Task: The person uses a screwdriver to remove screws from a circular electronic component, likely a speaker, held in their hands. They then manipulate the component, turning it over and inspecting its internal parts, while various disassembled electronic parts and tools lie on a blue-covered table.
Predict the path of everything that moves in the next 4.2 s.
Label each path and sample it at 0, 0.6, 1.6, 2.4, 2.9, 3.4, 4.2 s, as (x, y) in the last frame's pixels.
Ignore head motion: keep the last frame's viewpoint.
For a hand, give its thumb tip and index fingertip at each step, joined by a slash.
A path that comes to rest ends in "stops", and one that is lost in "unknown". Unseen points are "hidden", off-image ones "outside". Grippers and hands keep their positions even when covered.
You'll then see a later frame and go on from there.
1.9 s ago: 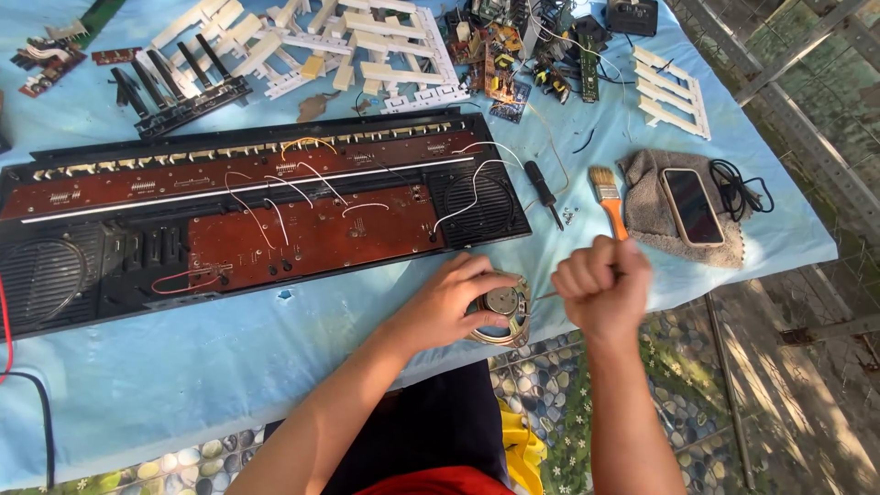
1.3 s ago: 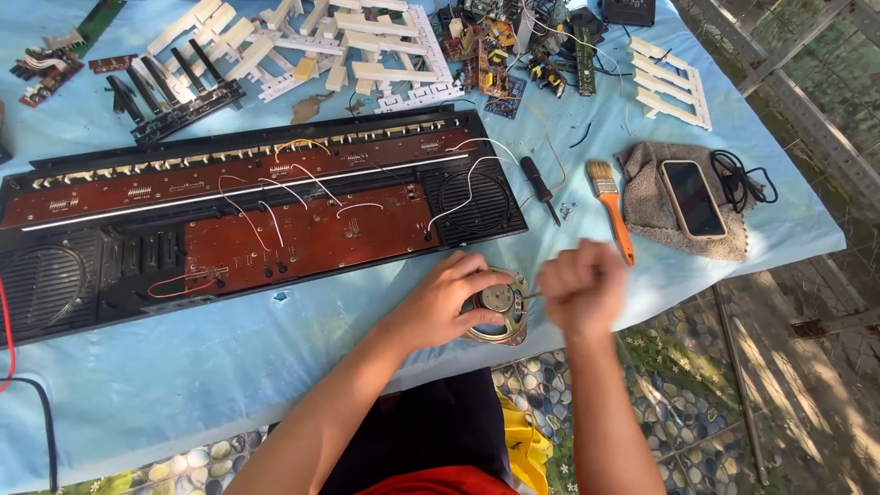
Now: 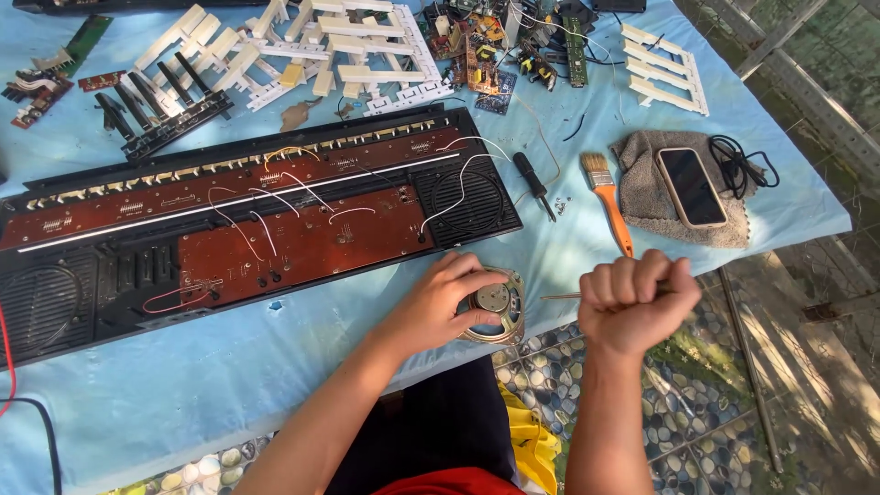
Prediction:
round metal speaker frame: (494, 305) (493, 305) (489, 303) (490, 304) (483, 262) (495, 257) (507, 269)
screwdriver with brass end cap: (580, 296) (557, 295) (581, 296) (598, 297) (583, 297) (565, 296) (579, 343)
left hand: (503, 323)/(505, 282) (500, 322)/(502, 282) (495, 318)/(503, 276) (497, 318)/(498, 279) (476, 301)/(454, 245) (449, 278)/(449, 248) (459, 267)/(471, 230)
right hand: (684, 262)/(648, 301) (640, 259)/(613, 292) (686, 277)/(647, 306) (713, 282)/(665, 312) (533, 302)/(520, 269) (538, 254)/(518, 242) (561, 291)/(562, 261)

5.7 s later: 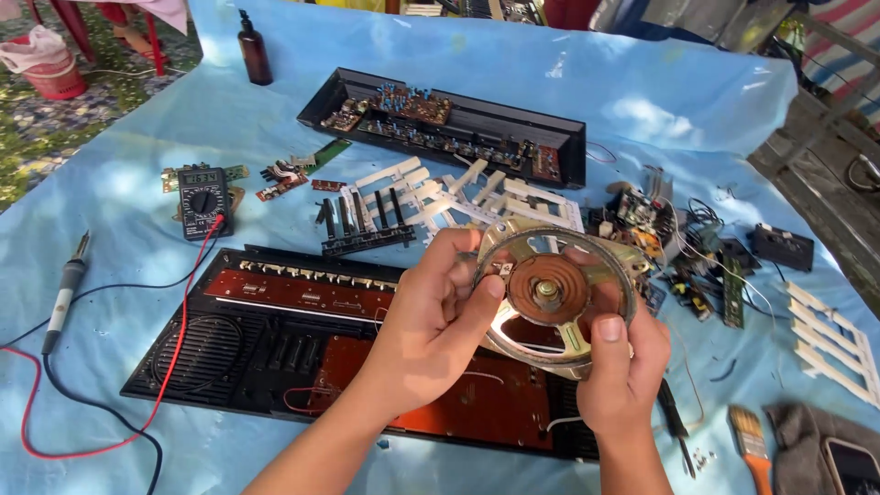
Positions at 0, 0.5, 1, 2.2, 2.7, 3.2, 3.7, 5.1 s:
round metal speaker frame: (553, 296) (520, 298) (517, 277) (515, 269) (521, 264) (521, 263) (515, 263) (550, 260)
screwdriver with brass end cap: hidden (617, 341) (603, 327) (594, 290) (598, 298) (586, 303) (587, 295) (608, 307)
brown speaker damper disc with voice coil: (547, 289) (518, 291) (516, 272) (512, 266) (517, 261) (520, 259) (511, 260) (560, 259)
left hand: (494, 286)/(490, 257) (490, 271)/(487, 238) (458, 244)/(462, 239) (477, 254)/(475, 253) (478, 253)/(475, 254) (502, 265)/(482, 273) (477, 259)/(469, 259) (503, 250)/(515, 219)
right hand: (606, 315)/(575, 266) (574, 287)/(570, 260) (570, 280)/(571, 253) (558, 256)/(552, 238) (566, 256)/(561, 240) (561, 260)/(563, 236) (560, 257)/(548, 250) (604, 262)/(578, 249)

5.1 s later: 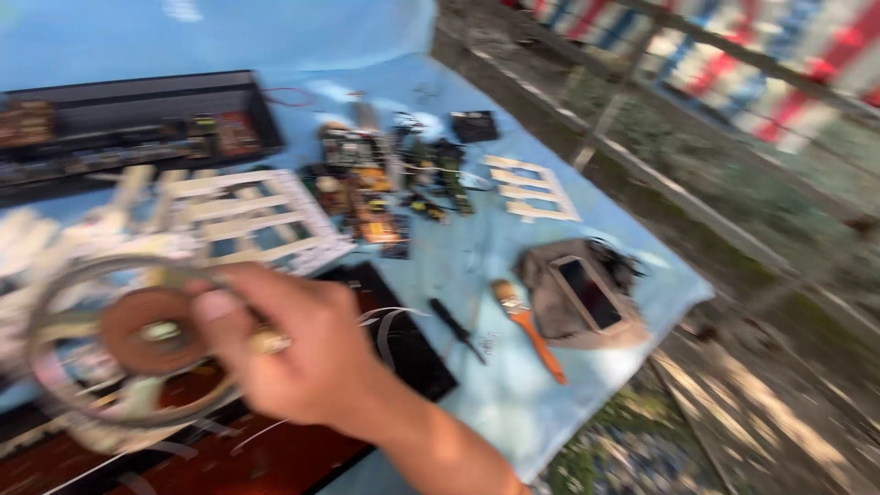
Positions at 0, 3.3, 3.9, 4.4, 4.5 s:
round metal speaker frame: (137, 344) (182, 341) (89, 385) (68, 396) (97, 398)
screwdriver with brass end cap: (268, 341) (307, 335) (286, 325) (259, 412) (236, 403)
brown speaker damper disc with voice coil: (155, 331) (173, 335) (68, 388) (66, 387) (94, 390)
right hand: (213, 305)/(195, 288) (245, 298)/(229, 287) (229, 308)/(214, 293) (171, 387)/(156, 367) (155, 386)/(139, 367)

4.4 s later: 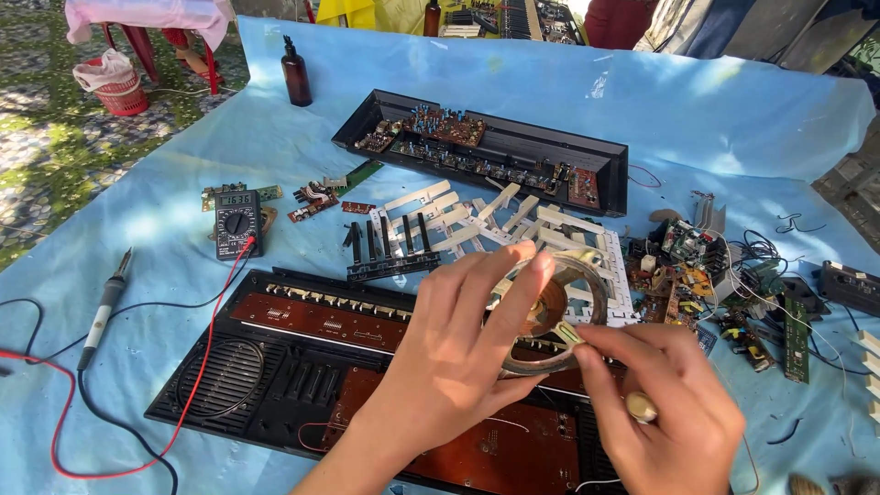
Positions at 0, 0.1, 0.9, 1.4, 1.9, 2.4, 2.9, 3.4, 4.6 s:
round metal speaker frame: (543, 311) (548, 322) (565, 326) (564, 328) (560, 328) (569, 333) stops
screwdriver with brass end cap: (639, 406) (616, 387) (592, 367) (589, 367) (583, 365) (585, 370) (589, 367) (589, 372) (578, 376)
left hand: (554, 374)/(541, 265) (552, 380)/(553, 278) (540, 377)/(584, 289) (554, 351)/(595, 296) (545, 350)/(590, 289) (547, 382)/(586, 294) (552, 379)/(585, 291) (553, 397)/(583, 292) (542, 379)/(578, 285)
right hand: (588, 345)/(590, 327) (572, 337)/(572, 319) (573, 333)/(577, 321) (576, 343)/(580, 321) (570, 339)/(577, 324) (566, 334)/(571, 322) (565, 333)/(572, 329) (565, 337)/(572, 327) (557, 342)/(560, 340)

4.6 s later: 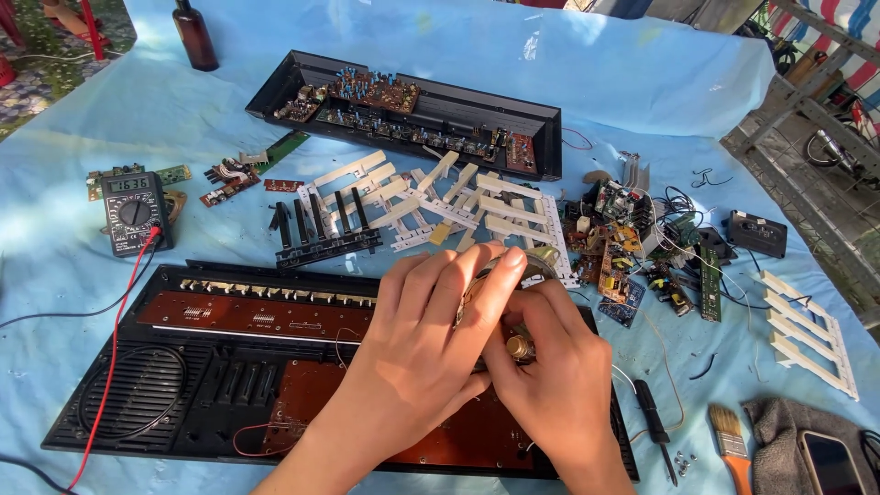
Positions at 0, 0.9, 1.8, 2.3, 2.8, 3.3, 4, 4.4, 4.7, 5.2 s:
round metal speaker frame: (506, 302) (497, 298) (498, 301) (498, 305) (466, 301) (505, 310) (493, 304) (481, 308) stops
screwdriver with brass end cap: (518, 348) (602, 346) (629, 337) (632, 339) (766, 383) (640, 412) (584, 335) (549, 339) (540, 340) (526, 349)
brown speaker damper disc with voice coil: hidden (529, 309) (556, 312) (556, 314) (745, 287) (567, 343) (514, 311) (493, 316) stops
left hand: (484, 354)/(511, 257) (505, 363)/(494, 238) (511, 371)/(498, 240) (505, 375)/(493, 238) (464, 371)/(451, 218) (507, 379)/(495, 242) (506, 374)/(499, 238) (505, 383)/(495, 235) (516, 377)/(499, 237) (516, 377)/(505, 242)
right hand: (496, 316)/(498, 313) (542, 315)/(540, 321) (569, 314)/(562, 317) (563, 314)/(558, 319) (757, 312)/(744, 325) (589, 346)/(578, 354) (520, 315)/(514, 321) (500, 315)/(491, 314) (496, 315)/(486, 308) (492, 324)/(490, 320)

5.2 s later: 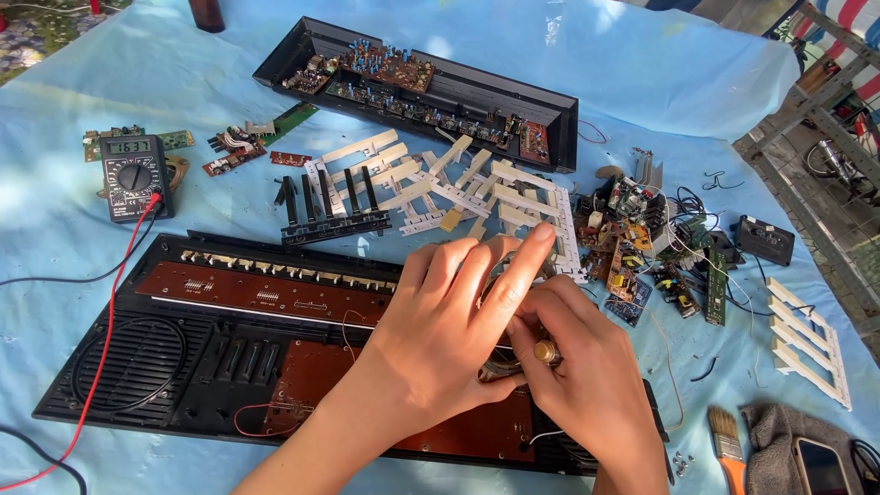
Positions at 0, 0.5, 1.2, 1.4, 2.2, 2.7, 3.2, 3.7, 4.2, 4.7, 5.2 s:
screwdriver with brass end cap: (546, 351) (561, 353) (576, 360) (569, 356) (574, 355) (566, 355) (562, 358) (575, 355) (565, 347) stops
brown speaker damper disc with voice coil: (519, 312) (522, 309) (520, 312) (519, 309) (508, 307) (507, 307) (513, 316) (505, 316) (505, 311) stops
right hand: (512, 323)/(509, 319) (517, 321)/(509, 317) (517, 332)/(525, 283) (514, 327)/(521, 282) (515, 327)/(521, 280) (514, 329)/(518, 284) (517, 324)/(514, 299) (528, 328)/(520, 294) (518, 321)/(516, 296) (521, 308)/(522, 299) (520, 309)/(512, 288)

